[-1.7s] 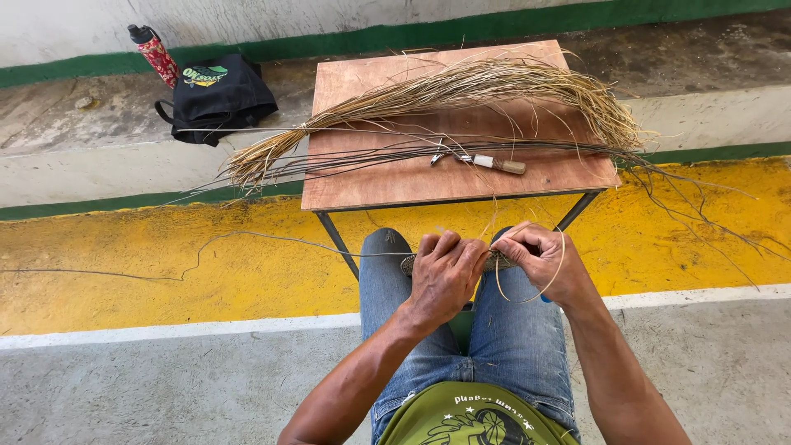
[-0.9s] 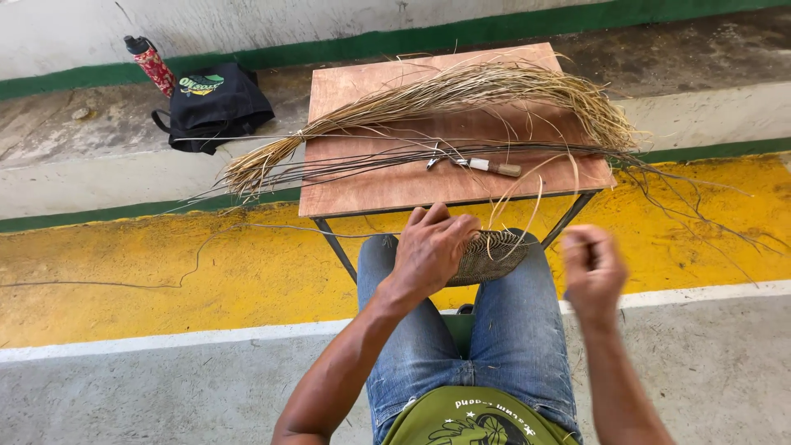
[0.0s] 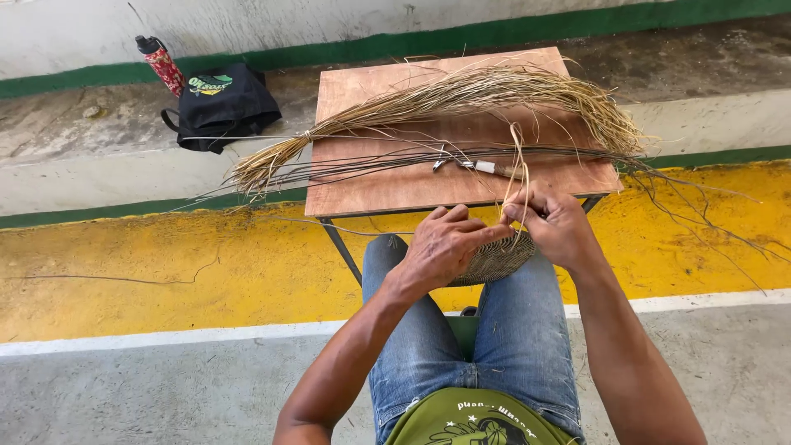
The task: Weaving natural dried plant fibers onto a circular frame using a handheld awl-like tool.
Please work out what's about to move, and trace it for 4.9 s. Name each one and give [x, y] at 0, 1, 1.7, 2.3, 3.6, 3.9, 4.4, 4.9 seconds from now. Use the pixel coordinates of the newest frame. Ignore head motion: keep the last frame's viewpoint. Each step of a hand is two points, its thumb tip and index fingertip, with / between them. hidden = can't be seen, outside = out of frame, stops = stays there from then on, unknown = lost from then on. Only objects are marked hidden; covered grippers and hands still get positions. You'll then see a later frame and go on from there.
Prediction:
blue-handled awl: hidden hidden hidden [573, 285] hidden hidden [498, 345] [496, 283]
pale weaving fiber strand: [519, 167] [503, 176] [520, 173] [548, 253] [548, 153] [508, 307] [551, 212] [546, 201]
left hand: [479, 241]/[513, 227] [482, 231]/[507, 210] [477, 240]/[509, 215] [492, 233]/[512, 215] [498, 259]/[492, 246] [497, 263]/[489, 250] [472, 241]/[460, 235] [482, 261]/[472, 256]
right hand: [511, 209]/[513, 210] [532, 248]/[545, 231] [506, 254]/[512, 229] [623, 258]/[626, 257] [523, 228]/[522, 231] [526, 214]/[520, 223] [484, 354]/[483, 348] [493, 287]/[494, 265]

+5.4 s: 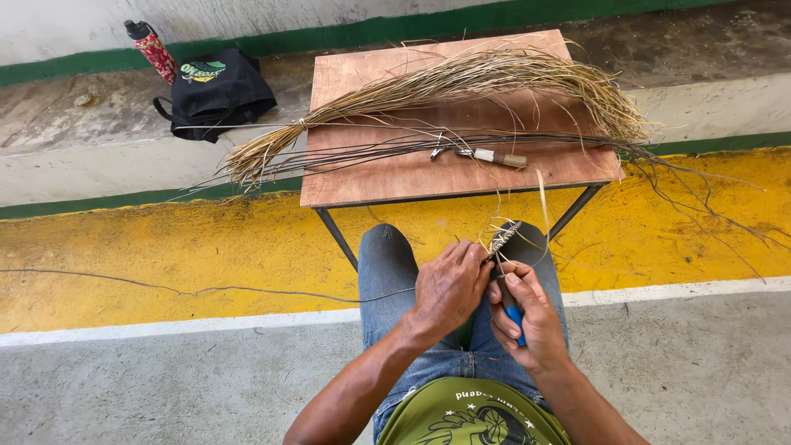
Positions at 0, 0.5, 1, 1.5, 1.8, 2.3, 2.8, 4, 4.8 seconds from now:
blue-handled awl: [512, 313] [510, 304] [520, 310] [502, 288] [503, 289] [499, 287] [502, 290] [504, 298] [509, 314]
pale weaving fiber strand: [544, 204] [568, 217] [547, 203] [528, 210] [540, 212] [550, 207] [556, 208] [569, 205] [574, 206]
right hand: [515, 278]/[501, 269] [507, 294]/[506, 271] [511, 290]/[506, 268] [497, 295]/[495, 267] [496, 295]/[496, 269] [495, 296]/[490, 267] [500, 292]/[493, 266] stops

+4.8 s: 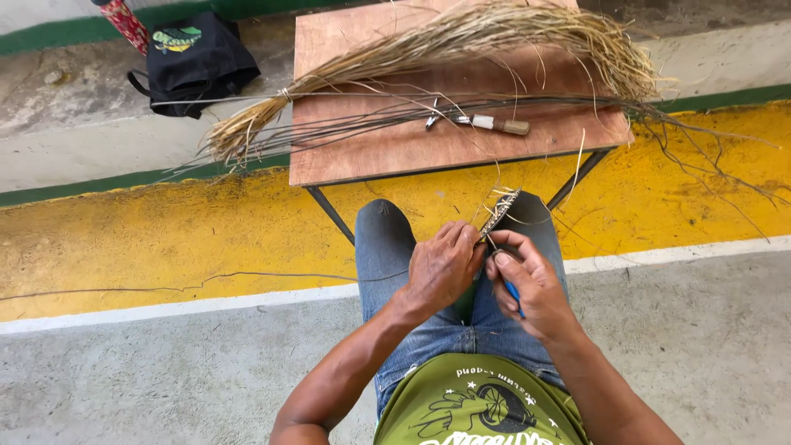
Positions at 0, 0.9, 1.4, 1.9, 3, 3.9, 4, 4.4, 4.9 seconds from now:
round woven fiber disc: [491, 222] [489, 224] [492, 226] [493, 222] [475, 240] [483, 230] [482, 225] [483, 220] [477, 217]
blue-handled awl: [509, 284] [496, 271] [498, 264] [507, 289] [532, 257] [529, 235] [527, 228] [536, 212] hidden
pale weaving fiber strand: [577, 171] [578, 173] [592, 165] [591, 160] [518, 304] [536, 272] [536, 260] [572, 154] [671, 189]
left hand: [484, 248]/[472, 241] [480, 247]/[467, 241] [482, 249]/[471, 242] [485, 248]/[473, 241] [467, 251]/[453, 244] [478, 221]/[469, 210] [472, 214]/[474, 206] [478, 205]/[478, 199] [477, 189]/[474, 185]
right hand: [498, 257]/[492, 235] [488, 275]/[489, 244] [496, 265]/[489, 244] [499, 264]/[492, 247] [498, 251]/[502, 238] [499, 225]/[503, 212] [498, 220]/[502, 206] [507, 193]/[516, 189] [715, 152]/[713, 150]

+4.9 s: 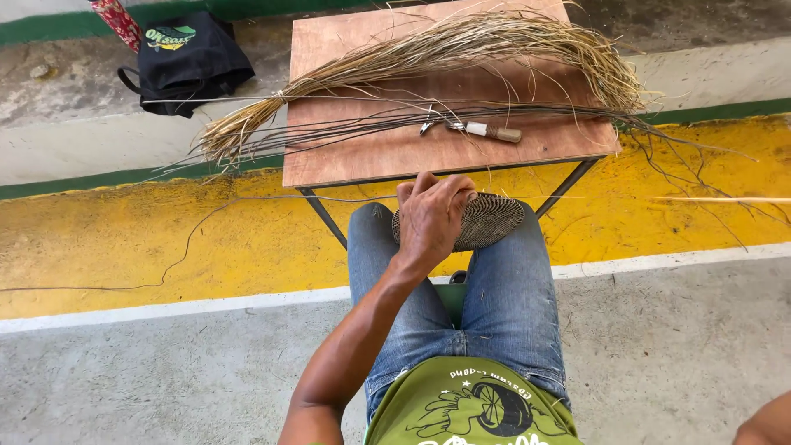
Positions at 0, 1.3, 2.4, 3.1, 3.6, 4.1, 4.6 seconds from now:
round woven fiber disc: [475, 221] [482, 223] [477, 229] [475, 230] [476, 238] [457, 247] [460, 249]
blue-handled awl: hidden [639, 221] [541, 213] [535, 217] [531, 237] [528, 267] [532, 276]
pale weaving fiber strand: [667, 198] [471, 194] [458, 311] [459, 321] [459, 325] [475, 335] [564, 272]
left hand: [475, 194]/[471, 189] [481, 210]/[472, 197] [472, 220]/[464, 210] [464, 219]/[463, 210] [465, 238]/[459, 228] [468, 268]/[449, 267] [480, 270]/[453, 270]
right hand: [711, 163]/[709, 161] [658, 156]/[651, 158] [510, 199]/[511, 194] [508, 205]/[502, 205] [499, 232]/[496, 231] [494, 259]/[502, 249] [495, 269]/[497, 258]

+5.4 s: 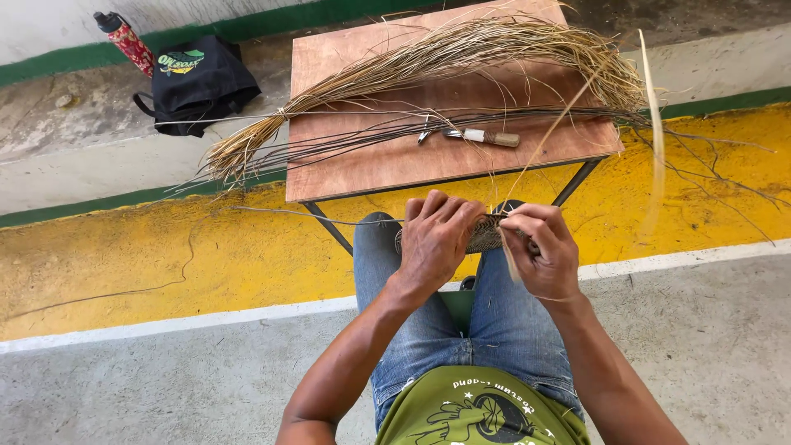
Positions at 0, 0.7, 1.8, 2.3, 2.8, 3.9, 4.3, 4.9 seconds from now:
blue-handled awl: [533, 247] [543, 222] [533, 255] [538, 227] [541, 202] [547, 218] [549, 218] [539, 217]
pale weaving fiber strand: [556, 124] [558, 126] [521, 122] [510, 150] [565, 232] [552, 265] [562, 259] [558, 252]
left hand: [477, 222]/[481, 207] [480, 231]/[489, 219] [480, 207]/[508, 190] [482, 219]/[507, 201] [480, 227]/[502, 199] [480, 228]/[497, 200] [477, 229]/[493, 203] [482, 228]/[491, 212]
right hand: [501, 230]/[510, 217] [519, 208]/[523, 207] [507, 240]/[507, 239] [571, 241]/[561, 224] [508, 191]/[503, 186] [518, 201]/[517, 197] [519, 205]/[517, 203] [512, 210]/[507, 211]

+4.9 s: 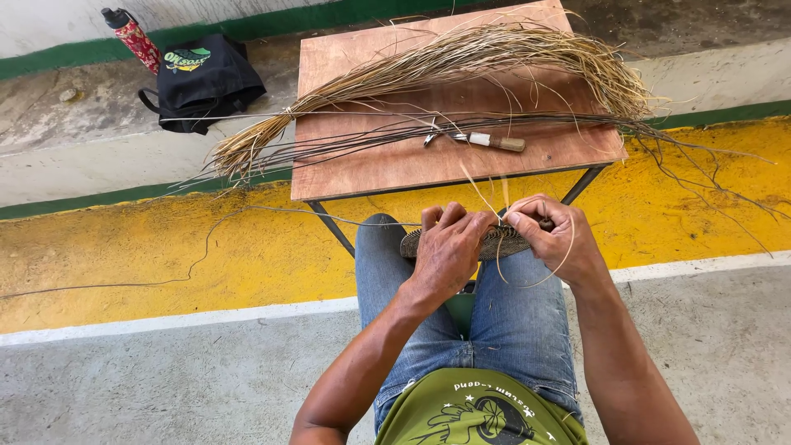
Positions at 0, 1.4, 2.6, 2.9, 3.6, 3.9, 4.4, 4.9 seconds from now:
blue-handled awl: [544, 224] [553, 219] [526, 260] [531, 264] [540, 271] [539, 243] [539, 245] [530, 246]
pale weaving fiber strand: [562, 260] [561, 147] [510, 177] [625, 220] [537, 134] [546, 113] [547, 143] [621, 205]
left hand: [486, 234]/[496, 218] [492, 218]/[494, 210] [482, 220]/[511, 198] [485, 213]/[509, 197] [486, 214]/[509, 198] [484, 221]/[512, 201] [487, 215]/[501, 192] [490, 211]/[490, 199]
right hand: [517, 216]/[511, 217] [523, 198]/[529, 200] [495, 242]/[498, 220] [536, 235]/[535, 231] [513, 258]/[514, 248] [511, 226]/[516, 222] [508, 228]/[512, 214] [508, 220]/[509, 203]

